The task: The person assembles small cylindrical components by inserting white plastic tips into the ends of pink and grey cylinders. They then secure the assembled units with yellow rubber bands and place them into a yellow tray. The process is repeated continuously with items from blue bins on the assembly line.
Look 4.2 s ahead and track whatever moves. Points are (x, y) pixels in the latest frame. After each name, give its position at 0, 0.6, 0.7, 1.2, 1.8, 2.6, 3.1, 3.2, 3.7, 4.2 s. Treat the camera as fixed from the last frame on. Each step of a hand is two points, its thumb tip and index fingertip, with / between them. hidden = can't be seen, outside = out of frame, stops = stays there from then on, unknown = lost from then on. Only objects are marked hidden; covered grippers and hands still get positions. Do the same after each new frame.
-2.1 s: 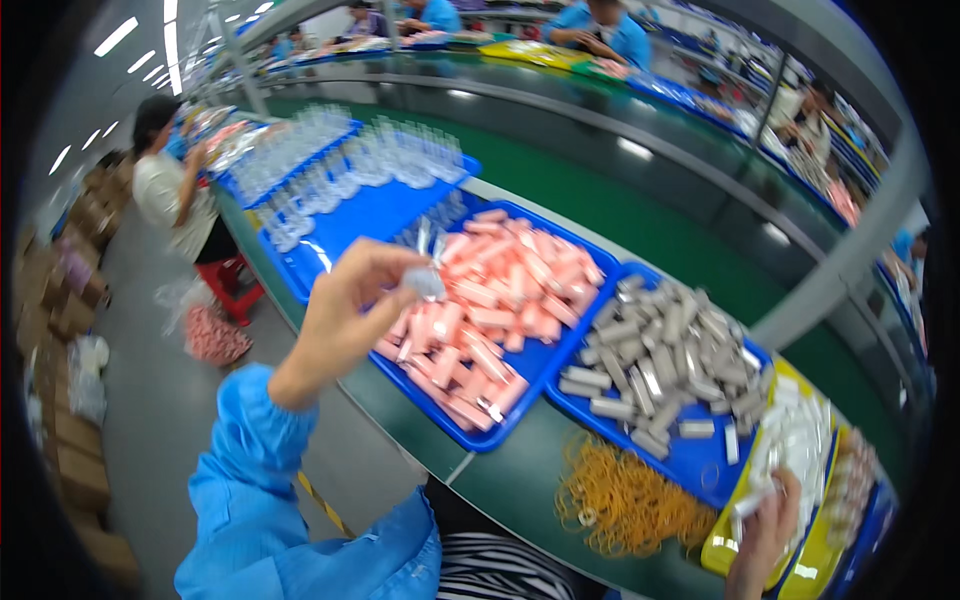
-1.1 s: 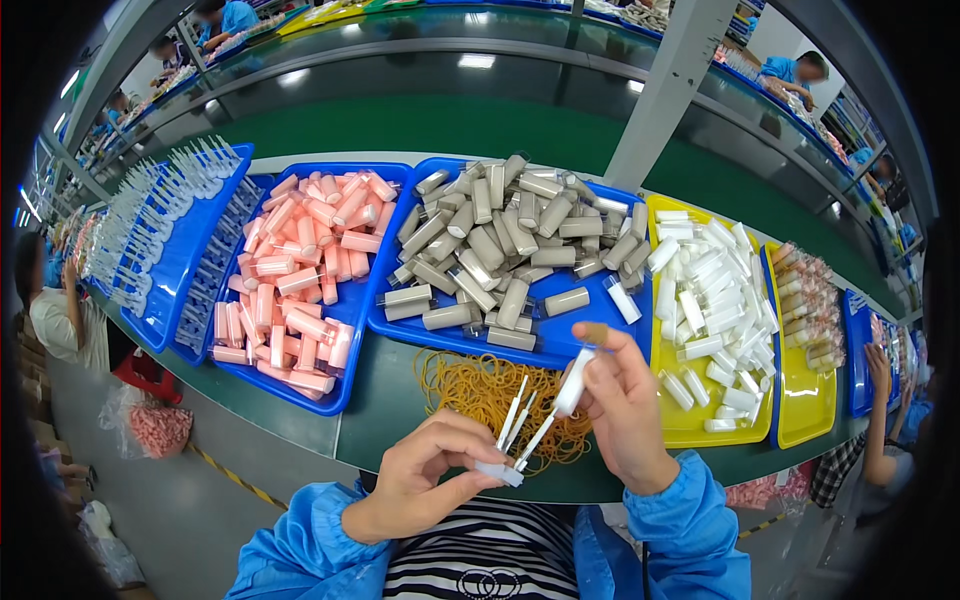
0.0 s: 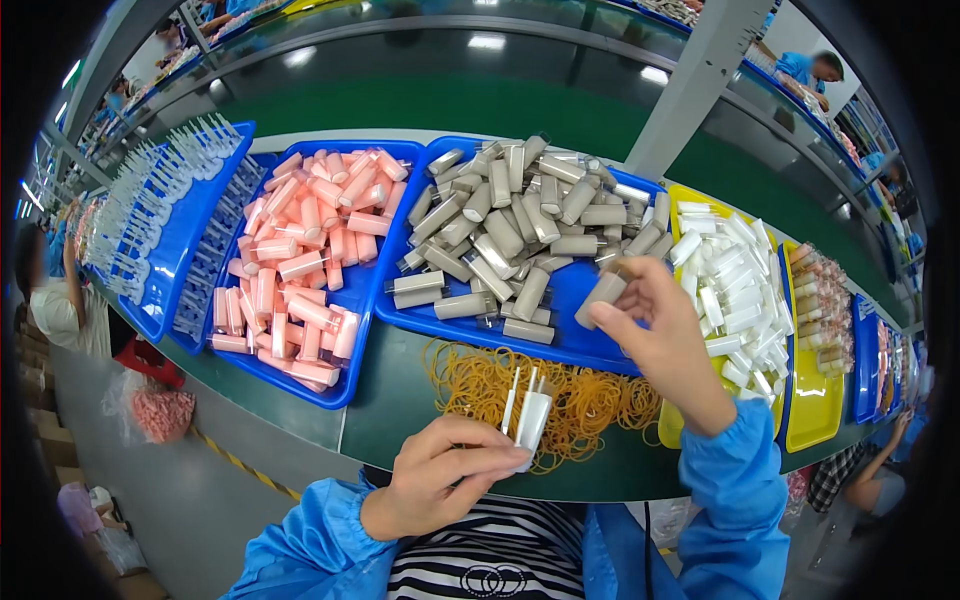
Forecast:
pale cap base with three white applicator wands: (511, 456) (519, 476) (506, 469) (426, 448) (411, 443) (504, 497) (510, 479) (514, 486) (523, 484) (534, 506)
white cylinder tube: (533, 420) (534, 436) (527, 429) (398, 418) (385, 409) (504, 453) (510, 444) (515, 446) (525, 448) (540, 470)
grey cylinder tube: (602, 298) (549, 443) (535, 441) (421, 413) (408, 412) (530, 469) (521, 447) (528, 449) hidden hidden
pink cylinder tube: (310, 312) (310, 312) (310, 312) (310, 312) (398, 374) (557, 420) (533, 467) (540, 475) (547, 459) (564, 476)
left hand: (507, 471)/(519, 456) (521, 479)/(513, 455) (510, 472)/(494, 445) (433, 457)/(425, 439) (418, 459)/(419, 441) (487, 508)/(525, 506) (510, 496)/(504, 432) (510, 484)/(509, 400) (533, 447)/(567, 436) (545, 476)/(578, 466)
right hand: (596, 316)/(599, 272) (552, 454)/(555, 391) (543, 442)/(542, 384) (364, 325)/(355, 306) (437, 364)/(421, 347) (567, 386)/(554, 397) (546, 449)/(534, 434) (552, 452)/(537, 438) (535, 481)/(549, 408) (542, 499)/(549, 423)

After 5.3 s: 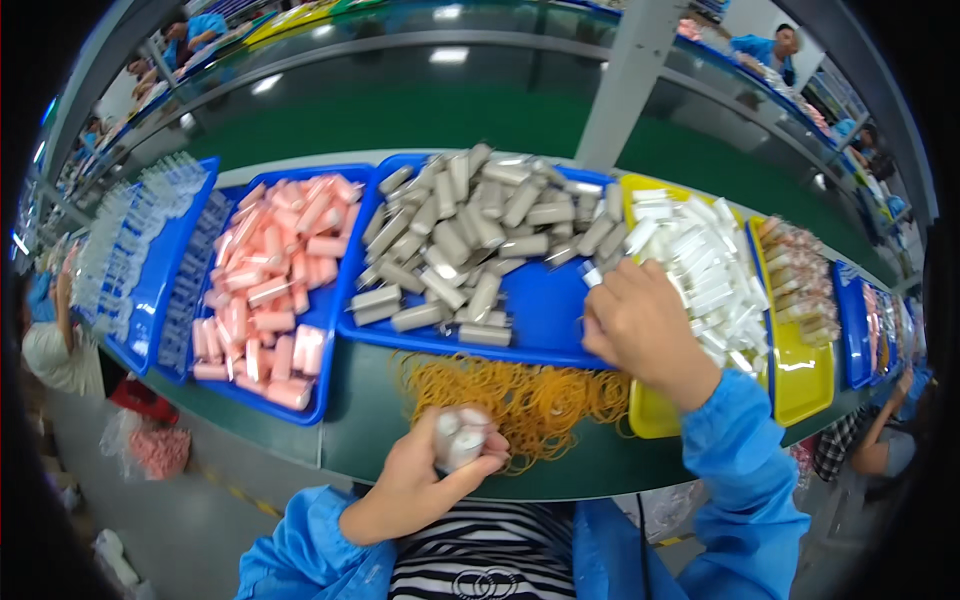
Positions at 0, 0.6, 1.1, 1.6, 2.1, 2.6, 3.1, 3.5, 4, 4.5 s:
pale cap base with three white applicator wands: (454, 457) hidden hidden hidden (479, 494) (513, 473) (540, 455) (531, 485) (530, 496) (514, 473)
white cylinder tube: (466, 441) (405, 399) (408, 412) (472, 450) (471, 482) (530, 451) (574, 423) (546, 444) (548, 457) (545, 455)
grey cylinder tube: (447, 430) (403, 378) (406, 392) (468, 438) (494, 432) (523, 425) (553, 416) (519, 443) (521, 454) (537, 451)
pink cylinder tube: (473, 420) (446, 384) (447, 398) (479, 432) (517, 469) hidden hidden hidden hidden (564, 430)
yellow rubber band: hidden (508, 464) (500, 422) (535, 405) (565, 390) (565, 406) (564, 418) (533, 439) (536, 456) (531, 456)
left hand: (484, 463)/(478, 425) (468, 413)/(450, 381) (486, 420)/(457, 397) (503, 470)/(500, 426) (537, 474)/(531, 430) (525, 464)/(539, 379) (537, 494)/(536, 366) (521, 494)/(520, 387) (523, 506)/(519, 391) (534, 492)/(537, 425)
right hand: (589, 324)/(594, 317) (528, 472)/(543, 454) (582, 419)/(565, 418) (513, 477)/(516, 399) (611, 360)/(619, 277) (507, 474)/(510, 418) (578, 418)/(575, 363) (543, 496)/(551, 390) (541, 489)/(553, 409) (559, 472)/(562, 406)

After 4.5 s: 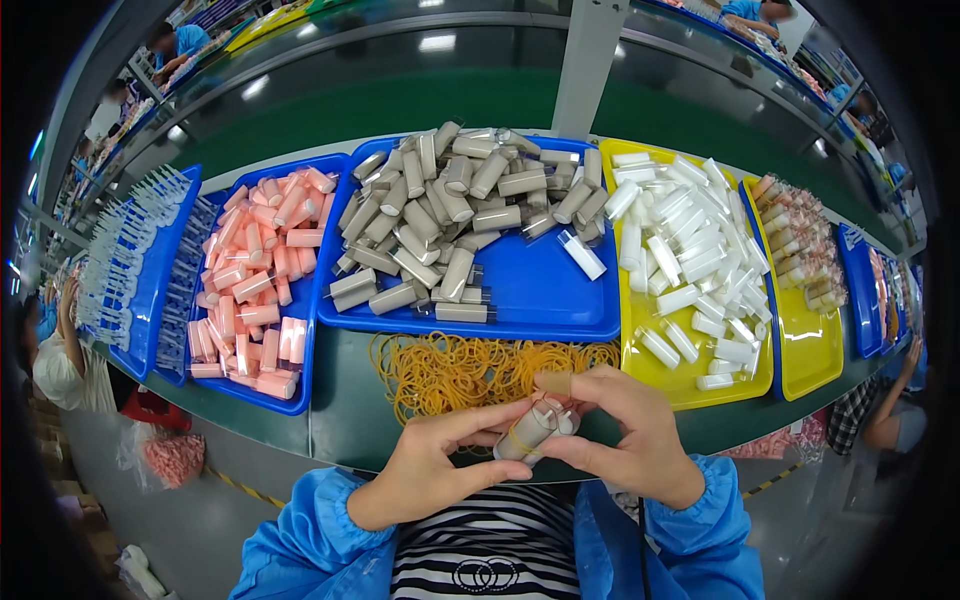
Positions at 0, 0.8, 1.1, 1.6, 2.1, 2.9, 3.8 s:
pale cap base with three white applicator wands: (511, 454) (734, 345) (782, 309) (798, 320) (541, 491) (537, 510) (560, 492)
white cylinder tube: (543, 435) (753, 337) (797, 305) (818, 334) (569, 454) (557, 474) hidden
grey cylinder tube: (526, 430) (816, 294) (793, 294) (823, 320) (547, 449) (532, 470) (572, 457)
pink cylinder tube: (552, 408) hidden hidden hidden hidden hidden (560, 466)
yellow rubber band: (526, 436) (751, 332) (798, 298) (826, 329) (556, 452) (547, 476) (572, 464)
left hand: (523, 474)/(525, 403) (480, 422)/(485, 380) (489, 423)/(496, 388) (519, 442)/(524, 402) (546, 496)/(570, 395) (537, 497)/(546, 422) (544, 488)/(587, 422)
right hand: (546, 453)/(548, 382) (821, 302)/(839, 290) (834, 294)/(846, 286) (834, 344)/(842, 330) (590, 460)/(592, 389) (563, 504)/(585, 424) (581, 496)/(588, 401)

